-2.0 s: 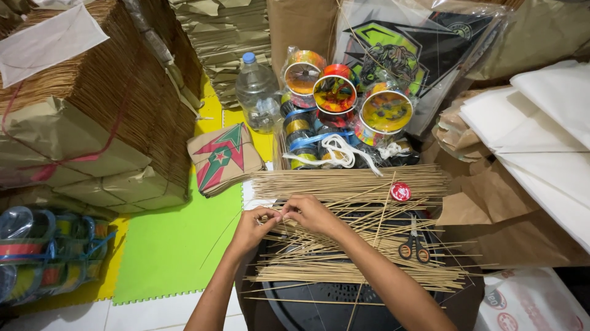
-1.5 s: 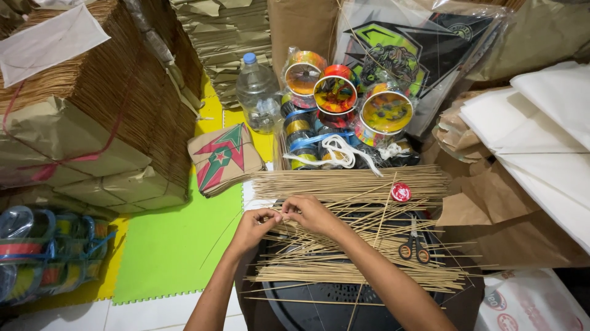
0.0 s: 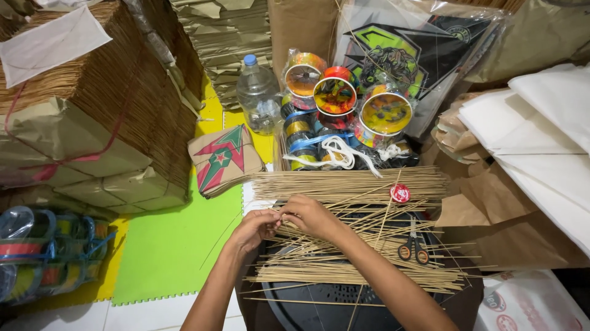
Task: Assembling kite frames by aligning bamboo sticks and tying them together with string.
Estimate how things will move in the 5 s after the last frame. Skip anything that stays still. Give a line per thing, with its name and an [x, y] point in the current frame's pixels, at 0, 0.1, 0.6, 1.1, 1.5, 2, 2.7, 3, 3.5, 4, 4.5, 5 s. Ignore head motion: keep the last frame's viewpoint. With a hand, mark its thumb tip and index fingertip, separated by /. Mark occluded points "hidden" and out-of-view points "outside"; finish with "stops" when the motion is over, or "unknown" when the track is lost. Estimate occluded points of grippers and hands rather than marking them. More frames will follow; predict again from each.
right hand: [283, 219]/[283, 216] [283, 219]/[282, 216] [284, 218]/[282, 218] [284, 217]/[282, 216] [284, 217]/[283, 217] [284, 218]/[283, 218] [286, 217]/[284, 216] [286, 215]/[284, 215] [286, 216]/[284, 217] [286, 217]/[284, 215] [287, 217]/[284, 214] [384, 167]/[382, 164]

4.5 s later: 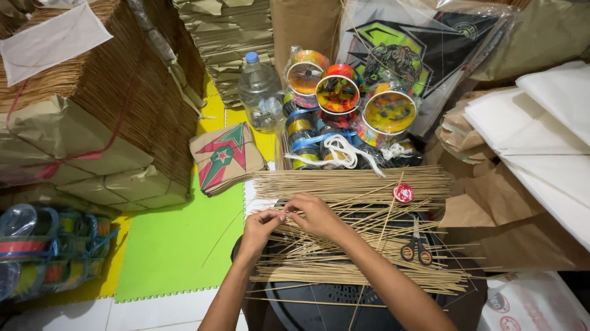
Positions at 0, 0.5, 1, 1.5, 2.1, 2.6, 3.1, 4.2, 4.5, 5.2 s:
right hand: [289, 216]/[286, 212] [388, 166]/[385, 163] [404, 203]/[401, 191] [404, 201]/[404, 195] [416, 172]/[423, 166] [298, 214]/[293, 203] [292, 212]/[288, 210] [293, 211]/[287, 213] stops

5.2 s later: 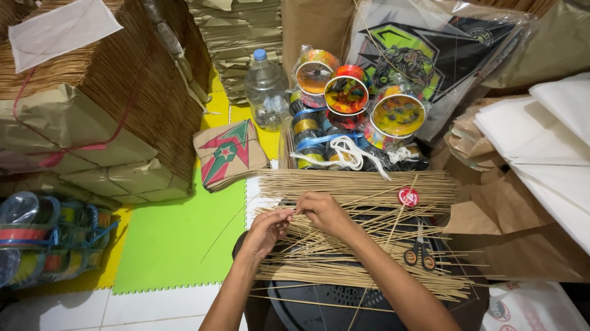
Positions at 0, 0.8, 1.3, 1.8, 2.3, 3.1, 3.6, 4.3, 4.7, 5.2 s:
left hand: [284, 215]/[292, 210] [293, 215]/[295, 209] [293, 215]/[294, 210] [290, 212]/[292, 215] [292, 210]/[292, 216] [287, 208]/[292, 213] [287, 203]/[291, 203] [286, 211]/[292, 196] [284, 213]/[289, 200] [299, 213]/[287, 194]
right hand: [301, 210]/[297, 215] [300, 211]/[290, 201] [301, 211]/[290, 201] [297, 213]/[286, 203] [298, 213]/[286, 204] [299, 213]/[290, 204] [300, 211]/[290, 201] [303, 212]/[297, 198] stops

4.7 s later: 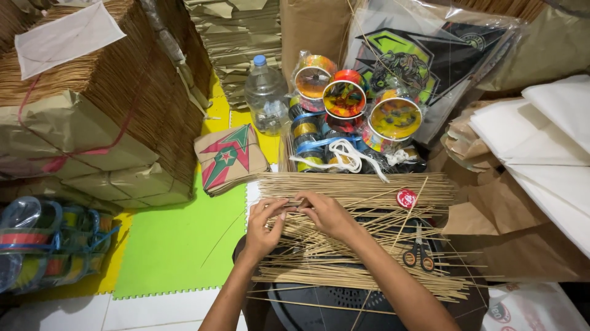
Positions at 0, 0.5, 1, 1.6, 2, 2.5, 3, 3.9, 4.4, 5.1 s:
bamboo kite frame with string: [400, 233] [400, 233] [401, 234] [401, 234] [401, 234] [401, 234] [402, 234] [372, 227] [385, 229] [360, 212]
left hand: [283, 215]/[288, 202] [298, 214]/[286, 197] [296, 209]/[290, 197] [291, 208]/[283, 195] [281, 204]/[285, 217] [283, 221]/[294, 211] [288, 216]/[294, 213] [283, 196]/[284, 197] [296, 196]/[295, 197] [316, 198]/[318, 196]
right hand: [301, 212]/[296, 198] [301, 213]/[295, 198] [302, 213]/[295, 199] [301, 213]/[295, 199] [302, 213]/[296, 199] [303, 212]/[296, 198] [303, 212]/[296, 197] [396, 170]/[414, 157] [407, 189]/[410, 173] [420, 190]/[432, 179]

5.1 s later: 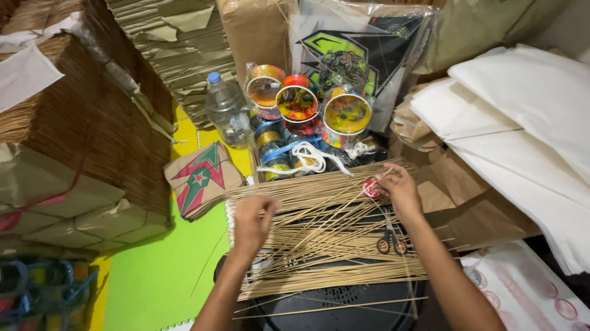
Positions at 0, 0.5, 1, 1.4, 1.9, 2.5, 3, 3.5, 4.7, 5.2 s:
bamboo kite frame with string: [327, 210] [304, 215] [259, 191] [265, 178] [272, 170] [274, 171] [266, 178] [264, 178] [282, 190] [295, 204]
left hand: [278, 205]/[279, 203] [302, 218]/[302, 210] [269, 188]/[269, 185] [267, 169]/[267, 164] [272, 168]/[274, 164] [276, 178]/[278, 177] [266, 186]/[269, 183] [264, 186]/[268, 183] [275, 202]/[280, 200] [274, 210]/[282, 208]
right hand: [379, 178]/[388, 166] [360, 189]/[372, 178] [396, 173]/[393, 164] [394, 189]/[392, 181] [381, 196]/[383, 196] [395, 183]/[397, 179] [387, 192]/[389, 187] [384, 195]/[376, 190] [392, 186]/[389, 205] [368, 185]/[362, 176]

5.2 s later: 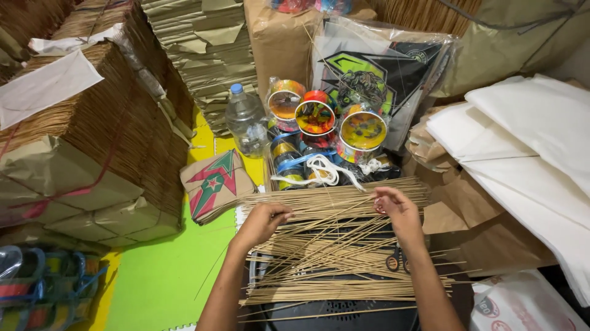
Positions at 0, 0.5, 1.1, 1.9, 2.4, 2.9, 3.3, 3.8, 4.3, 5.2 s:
bamboo kite frame with string: [309, 211] [317, 224] [324, 243] [333, 248] [338, 244] [339, 248] [334, 238] stops
left hand: [288, 216]/[296, 214] [279, 225]/[283, 230] [323, 252]/[324, 249] [308, 249]/[311, 250] [308, 220]/[309, 221] [356, 249]/[353, 248] [332, 204]/[330, 207] [324, 183]/[327, 182] stops
right hand: [381, 198]/[376, 189] [353, 225]/[349, 223] [328, 248]/[325, 245] [367, 245]/[366, 239] [379, 242]/[379, 242] [380, 217]/[378, 213] [345, 187]/[343, 183] [331, 181]/[332, 181] stops

